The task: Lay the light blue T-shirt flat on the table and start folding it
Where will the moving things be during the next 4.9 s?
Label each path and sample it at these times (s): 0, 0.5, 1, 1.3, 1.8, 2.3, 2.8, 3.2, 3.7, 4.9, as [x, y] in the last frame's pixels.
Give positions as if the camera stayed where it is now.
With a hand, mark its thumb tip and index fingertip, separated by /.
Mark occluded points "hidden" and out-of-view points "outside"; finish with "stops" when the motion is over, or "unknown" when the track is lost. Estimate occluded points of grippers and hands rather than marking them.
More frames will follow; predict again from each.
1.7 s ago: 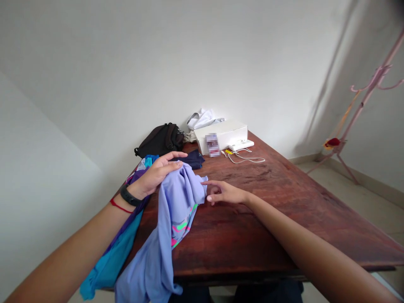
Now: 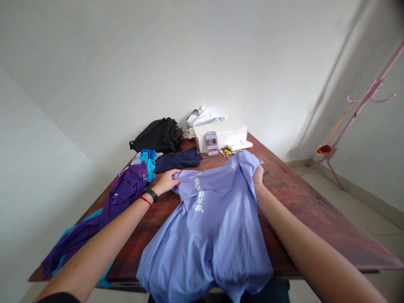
light blue T-shirt: [211, 226] [208, 229] [207, 240] [208, 243] [208, 239] [203, 243] [208, 244] [207, 246] [224, 241] [188, 243]
left hand: [181, 180]/[182, 172] [164, 191]/[167, 180] [172, 242]/[174, 238] [173, 227]/[174, 227] [156, 197]/[164, 199] [177, 168]/[185, 171] [219, 181]/[232, 183] [206, 184]/[221, 189] [237, 227]/[219, 210] [160, 222]/[163, 209]
right hand: [245, 158]/[238, 164] [261, 152]/[252, 161] [242, 159]/[238, 166] [237, 162]/[233, 166] [234, 164]/[230, 168] [220, 182]/[213, 187] [220, 193]/[219, 189] [216, 180]/[218, 182] [236, 159]/[236, 162] [253, 159]/[249, 155]

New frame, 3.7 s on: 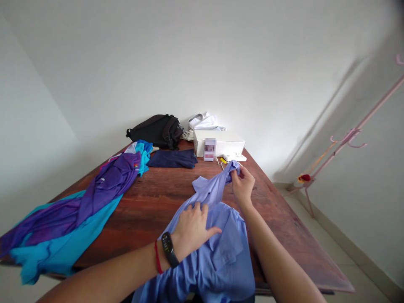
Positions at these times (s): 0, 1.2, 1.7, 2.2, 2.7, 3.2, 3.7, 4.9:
light blue T-shirt: [207, 244] [173, 241] [189, 292] [165, 285] [193, 238] [194, 239] [193, 243] [193, 237]
left hand: [222, 233]/[207, 214] [153, 213]/[156, 201] [24, 269]/[33, 253] [83, 208]/[91, 203] [154, 181]/[157, 179] [195, 201]/[195, 188] [194, 198]/[192, 184] [190, 182]/[187, 180]
right hand: [233, 169]/[232, 172] [250, 171]/[247, 167] unknown

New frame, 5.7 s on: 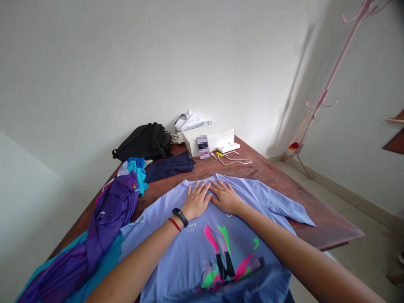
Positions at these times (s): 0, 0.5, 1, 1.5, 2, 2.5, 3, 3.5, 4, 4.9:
left hand: [211, 195]/[211, 184] [205, 199]/[195, 184] [203, 198]/[195, 184] [201, 198]/[194, 184] [198, 196]/[190, 184] [198, 196]/[190, 184] unknown
right hand: [211, 197]/[207, 185] [209, 196]/[211, 181] [211, 191]/[214, 180] [211, 189]/[212, 178] [211, 188]/[209, 189] [214, 182]/[213, 185] [214, 182]/[213, 185] [214, 182]/[213, 185] [214, 182]/[213, 186] [211, 187]/[211, 189]

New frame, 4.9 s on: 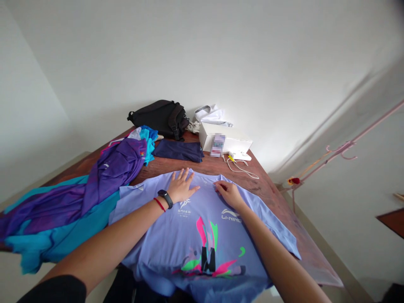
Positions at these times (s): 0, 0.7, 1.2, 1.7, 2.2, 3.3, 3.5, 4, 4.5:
light blue T-shirt: [201, 233] [197, 234] [199, 233] [200, 232] [196, 229] [198, 227] [196, 227] stops
left hand: [199, 188]/[194, 174] [198, 187]/[194, 174] [198, 186]/[194, 174] [198, 187]/[194, 174] [197, 186]/[194, 173] [280, 230]/[276, 225] [276, 224]/[275, 223] [282, 231]/[281, 230] [291, 252]/[290, 240]
right hand: [216, 185]/[213, 186] [221, 227]/[220, 208] [260, 213]/[258, 205] [259, 194]/[263, 198] [277, 220]/[284, 217] [299, 217]/[295, 213] [293, 212]/[290, 209] [287, 200]/[284, 197] [281, 206]/[278, 204]

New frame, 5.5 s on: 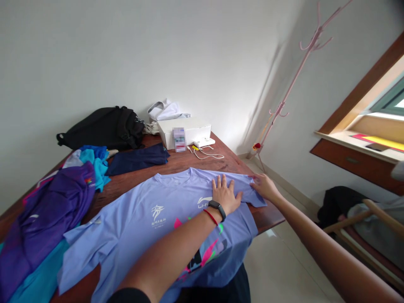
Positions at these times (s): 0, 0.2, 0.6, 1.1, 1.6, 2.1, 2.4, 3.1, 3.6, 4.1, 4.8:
light blue T-shirt: [177, 231] [176, 231] [181, 231] [182, 231] [183, 230] [184, 231] [182, 232] [187, 229] [186, 233] [184, 234] [181, 242]
left hand: [243, 193]/[233, 181] [239, 185]/[229, 180] [198, 169]/[191, 167] [197, 164]/[195, 162] [195, 174]/[194, 163] [187, 165]/[187, 163] [179, 152]/[184, 155] unknown
right hand: [251, 183]/[248, 177] [244, 182]/[243, 175] [227, 193]/[226, 182] unknown

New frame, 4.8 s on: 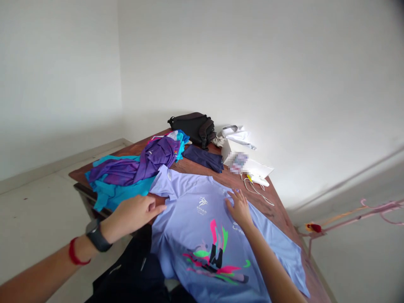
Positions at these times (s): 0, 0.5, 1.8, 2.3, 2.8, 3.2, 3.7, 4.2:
light blue T-shirt: [213, 234] [212, 237] [217, 235] [220, 233] [221, 234] [220, 232] stops
left hand: [165, 207]/[150, 214] [163, 229]/[153, 240] [160, 189]/[164, 181] [186, 199]/[190, 193] [199, 226]/[196, 227] [179, 178]/[193, 180] [189, 181]/[197, 184] [197, 190]/[196, 190]
right hand: [226, 198]/[226, 192] [172, 213]/[169, 198] [172, 227]/[167, 211] [204, 185]/[198, 188] [197, 195]/[198, 184] [202, 187]/[198, 187] [209, 183]/[199, 187] [208, 184]/[199, 186]

